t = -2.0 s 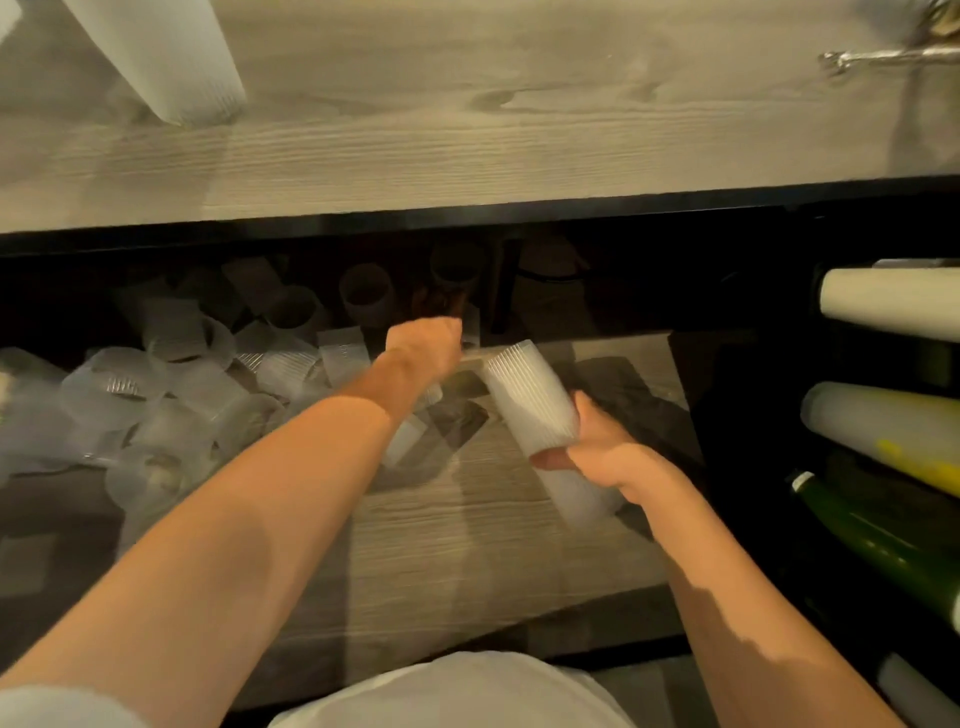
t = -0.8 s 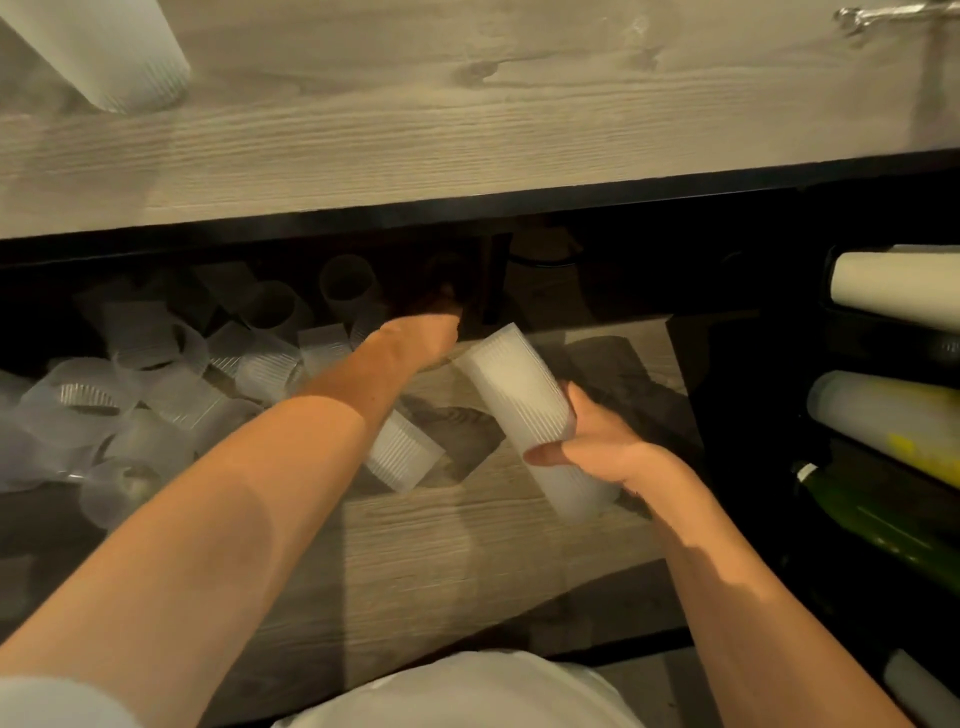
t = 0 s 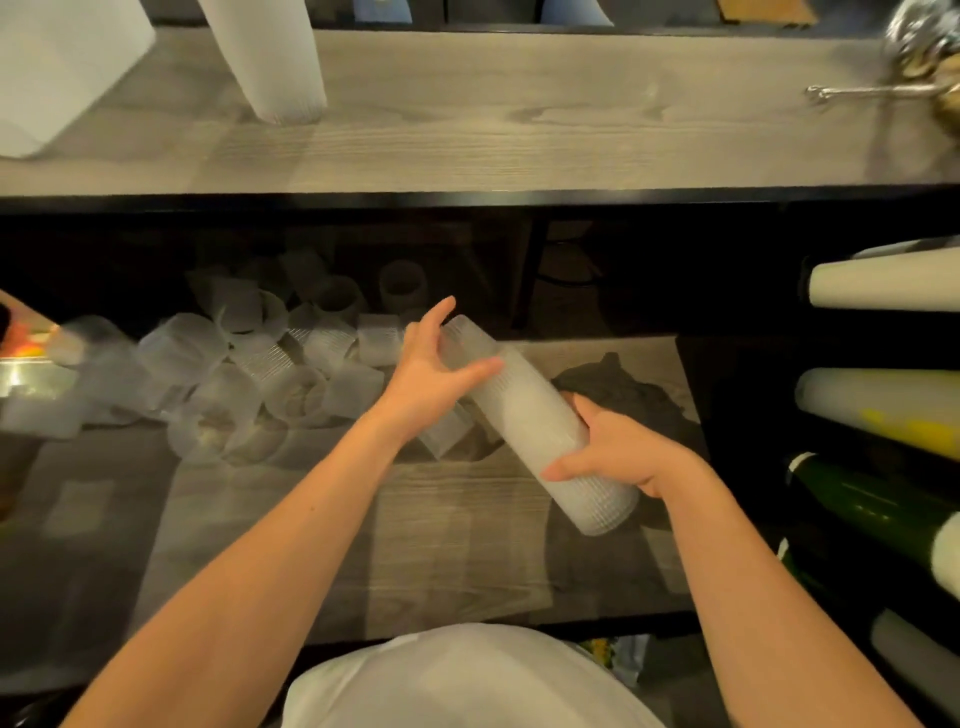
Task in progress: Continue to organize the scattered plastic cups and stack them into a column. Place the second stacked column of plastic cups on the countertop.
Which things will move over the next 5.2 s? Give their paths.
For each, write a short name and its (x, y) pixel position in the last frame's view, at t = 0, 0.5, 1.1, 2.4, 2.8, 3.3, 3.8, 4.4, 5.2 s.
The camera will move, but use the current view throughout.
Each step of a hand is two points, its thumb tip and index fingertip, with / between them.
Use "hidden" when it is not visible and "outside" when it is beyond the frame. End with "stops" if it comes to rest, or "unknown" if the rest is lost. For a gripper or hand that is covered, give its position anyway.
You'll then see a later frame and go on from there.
stack of translucent ribbed cups: (549, 437) (531, 458) (557, 459) (510, 456) (502, 441) (445, 430) (382, 324) outside (378, 40)
clear plastic cup: (431, 341) (444, 366) hidden hidden hidden hidden hidden hidden hidden
clear plastic cup: (354, 390) (354, 390) (354, 390) (357, 400) (373, 365) hidden hidden hidden hidden
left hand: (495, 356)/(459, 300) (430, 324)/(450, 344) (449, 454)/(437, 395) (358, 405)/(343, 369) (365, 339)/(375, 332) (352, 330)/(381, 326) (316, 324)/(334, 212) (399, 34)/outside (405, 253)/(399, 226)
right hand: (542, 473)/(556, 394) (531, 509)/(530, 416) (542, 498)/(561, 423) (505, 502)/(522, 401) (497, 486)/(504, 391) (446, 486)/(427, 387) (379, 226)/(342, 272) outside (418, 238)/(421, 226)

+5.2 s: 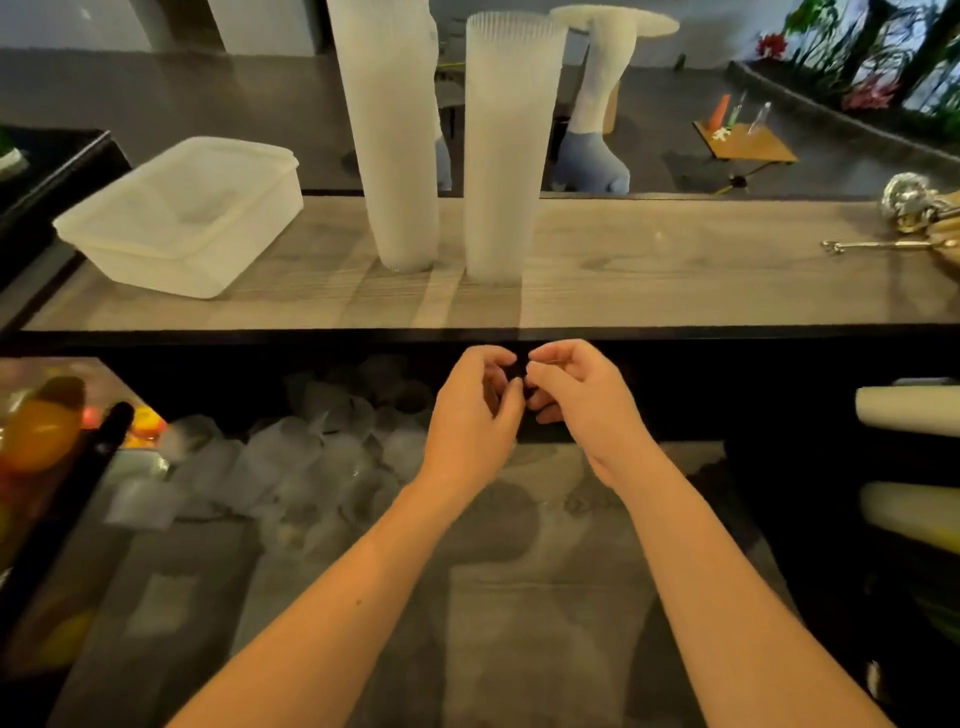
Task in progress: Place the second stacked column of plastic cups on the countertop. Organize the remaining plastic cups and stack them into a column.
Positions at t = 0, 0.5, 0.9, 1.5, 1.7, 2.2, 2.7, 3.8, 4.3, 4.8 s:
stack of translucent ribbed cups: hidden hidden hidden (536, 472) (540, 464) (474, 474) (459, 500) (369, 554) (371, 566) (322, 576)
clear plastic cup: hidden (374, 496) (374, 496) (374, 496) (374, 496) (374, 496) (390, 528) hidden hidden hidden
clear plastic cup: hidden hidden hidden (293, 524) (293, 524) (293, 524) (293, 524) (276, 546) (315, 556) (304, 546)
left hand: (517, 380)/(515, 359) (488, 473)/(469, 428) (508, 481)/(504, 430) (469, 415)/(468, 410) (485, 415)/(495, 418) (476, 457)/(459, 438) (373, 535)/(393, 504) (294, 573)/(303, 562) (283, 497)/(320, 502) (268, 495)/(278, 489)
right hand: (528, 368)/(529, 358) (522, 471)/(526, 463) (515, 443)/(549, 441) (543, 458)/(543, 447) (534, 443)/(531, 438) (482, 465)/(485, 451) (450, 489)/(474, 469) (357, 577)/(368, 530) (354, 591)/(364, 528) (313, 605)/(315, 533)

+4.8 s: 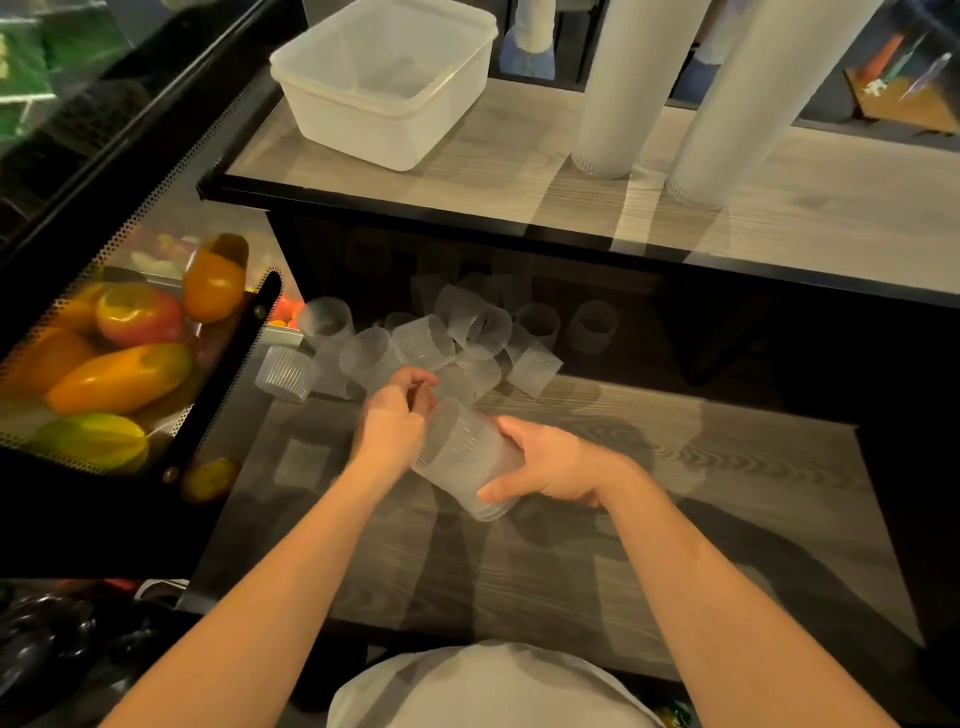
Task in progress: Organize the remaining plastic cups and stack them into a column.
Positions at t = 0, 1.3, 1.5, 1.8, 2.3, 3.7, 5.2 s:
stack of translucent ribbed cups: (480, 470) (449, 426) (456, 431) (469, 426) (469, 445) (418, 428) (431, 422)
clear plastic cup: hidden (331, 364) (331, 364) (331, 364) (331, 364) (321, 386) hidden
clear plastic cup: (286, 374) (286, 374) (286, 374) (286, 374) (286, 374) hidden (318, 383)
left hand: (426, 385)/(438, 381) (428, 362)/(437, 373) (419, 371)/(419, 364) (399, 478)/(417, 420) (432, 423)/(441, 424) (354, 412)/(327, 365) (318, 406)/(318, 360)
right hand: (479, 494)/(469, 430) (448, 476)/(442, 371) (443, 466)/(451, 379) (449, 447)/(475, 401) (452, 465)/(467, 392) (403, 435)/(418, 398) (406, 437)/(435, 388)

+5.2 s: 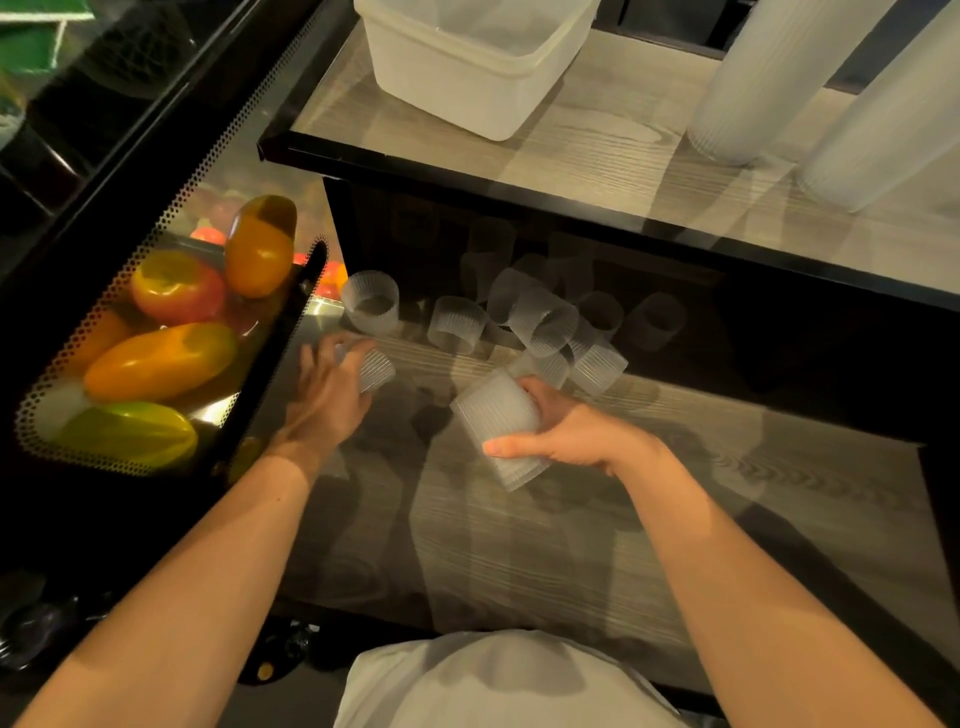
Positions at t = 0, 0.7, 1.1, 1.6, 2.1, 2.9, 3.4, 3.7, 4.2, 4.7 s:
stack of translucent ribbed cups: (502, 429) (474, 414) (496, 398) (529, 462) (550, 475) (609, 486) (634, 480) (635, 465) (620, 455) (637, 457)
clear plastic cup: (370, 302) (370, 302) (365, 316) (458, 404) hidden hidden hidden hidden hidden hidden
clear plastic cup: (545, 321) (545, 321) (545, 321) (545, 321) (545, 321) (545, 321) (545, 321) (547, 323) (577, 374) hidden
left hand: (366, 394)/(367, 345) (460, 360)/(481, 347) (400, 352)/(385, 332) (459, 367)/(474, 374) (512, 413)/(522, 412) (587, 415)/(569, 383) (638, 432)/(623, 390) (542, 335)/(514, 308) (584, 373)/(579, 356) (543, 402)/(560, 345)
right hand: (483, 449)/(501, 388) (456, 435)/(470, 361) (482, 417)/(499, 363) (530, 497)/(514, 408) (561, 518)/(551, 415) (606, 518)/(618, 436) (619, 502)/(634, 423) (625, 492)/(640, 415) (611, 479)/(622, 396) (628, 484)/(646, 402)

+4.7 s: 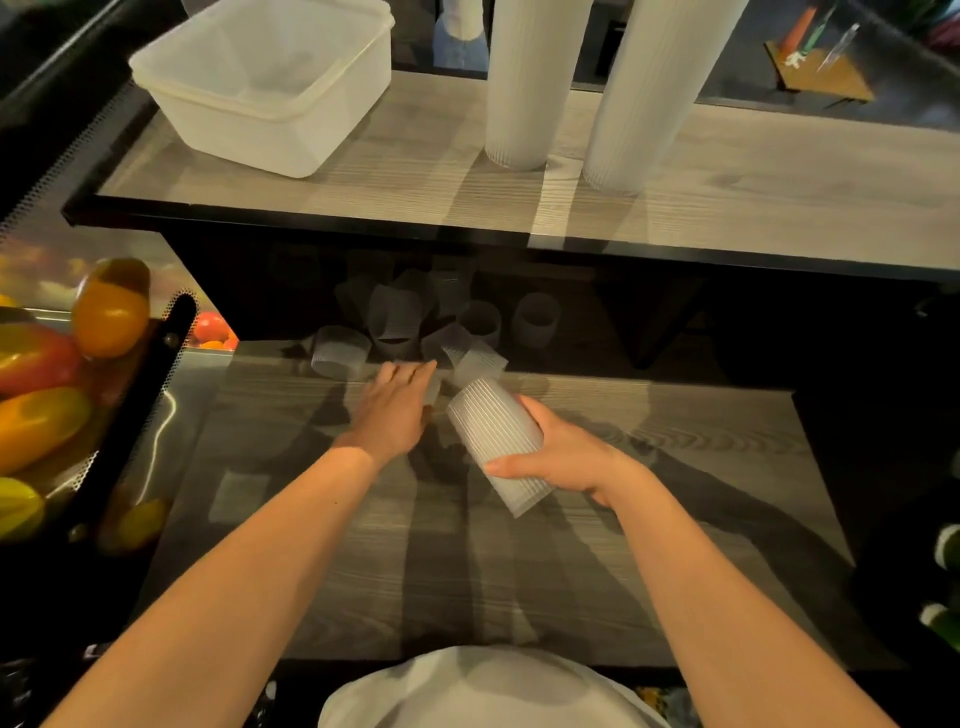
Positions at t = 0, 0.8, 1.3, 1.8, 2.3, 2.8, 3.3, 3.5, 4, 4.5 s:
stack of translucent ribbed cups: (501, 446) (445, 435) (462, 458) (489, 473) (532, 453) (518, 453) (529, 456) (551, 454) (531, 455) (518, 448)
clear plastic cup: (341, 351) (335, 353) (403, 398) (446, 413) hidden hidden hidden hidden hidden hidden
clear plastic cup: (480, 365) (480, 365) (480, 365) (480, 365) (480, 365) (480, 365) (480, 365) (493, 375) (482, 394) (451, 383)
clear plastic cup: (446, 345) (446, 345) (446, 345) (446, 345) (446, 358) (458, 396) hidden hidden hidden hidden
left hand: (424, 412)/(432, 354) (384, 353)/(369, 331) (383, 416)/(361, 374) (434, 374)/(437, 397) (438, 333)/(425, 346) (405, 340)/(424, 343) (494, 369)/(481, 337) (481, 395)/(495, 366) (467, 358)/(489, 352) (441, 346)/(461, 368)
right hand: (486, 472)/(511, 394) (434, 462)/(457, 387) (447, 491)/(466, 408) (461, 487)/(489, 424) (511, 469)/(528, 409) (497, 466)/(512, 392) (512, 482)/(522, 409) (530, 471)/(553, 414) (515, 476)/(526, 401) (502, 473)/(503, 402)

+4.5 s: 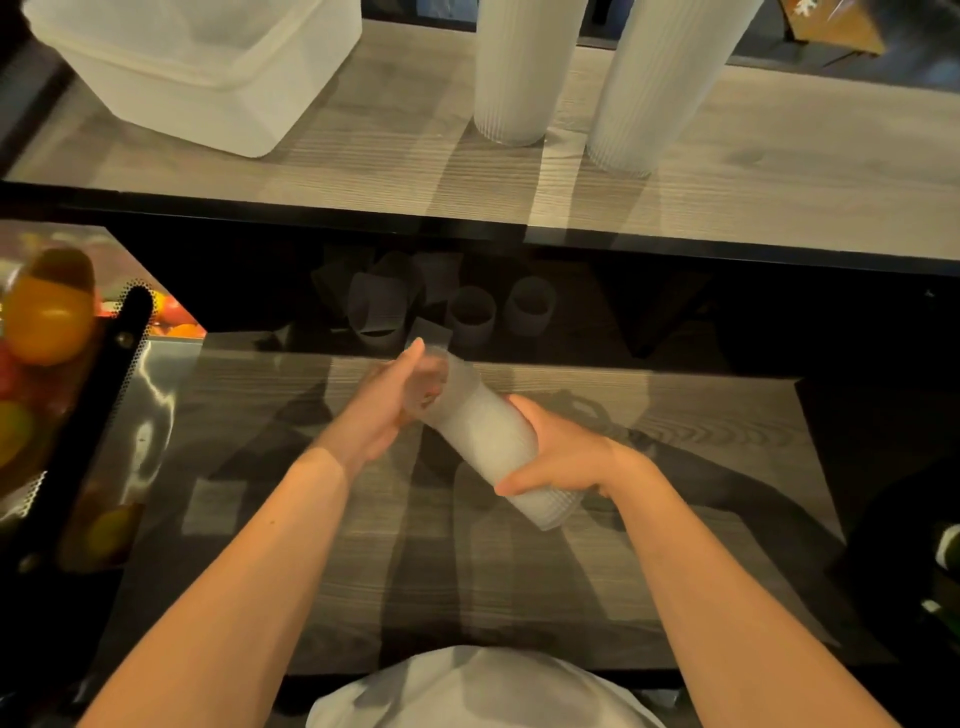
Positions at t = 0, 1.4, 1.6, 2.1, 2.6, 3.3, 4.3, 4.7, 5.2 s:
stack of translucent ribbed cups: (513, 455) (507, 466) (492, 469) (454, 431) (485, 450) (511, 514) (493, 531) (532, 503) (511, 498)
clear plastic cup: (429, 336) (435, 401) hidden hidden hidden hidden hidden hidden hidden
clear plastic cup: (377, 302) (377, 302) (377, 302) (391, 331) (404, 358) (402, 456) (433, 493) hidden hidden
clear plastic cup: hidden hidden hidden hidden hidden (436, 418) (436, 418) (433, 431) (389, 426)
left hand: (429, 346)/(451, 367) (437, 349)/(449, 363) (446, 374)/(454, 378) (392, 291)/(360, 295) (442, 368)/(429, 320) (445, 454)/(440, 418) (451, 471)/(470, 450) (428, 428)/(439, 416) (408, 401)/(386, 381)
right hand: (496, 485)/(497, 403) (498, 503)/(491, 397) (483, 513)/(478, 390) (435, 461)/(457, 371) (469, 474)/(480, 392) (488, 543)/(504, 459) (496, 579)/(463, 461) (515, 540)/(529, 445) (502, 533)/(503, 448)

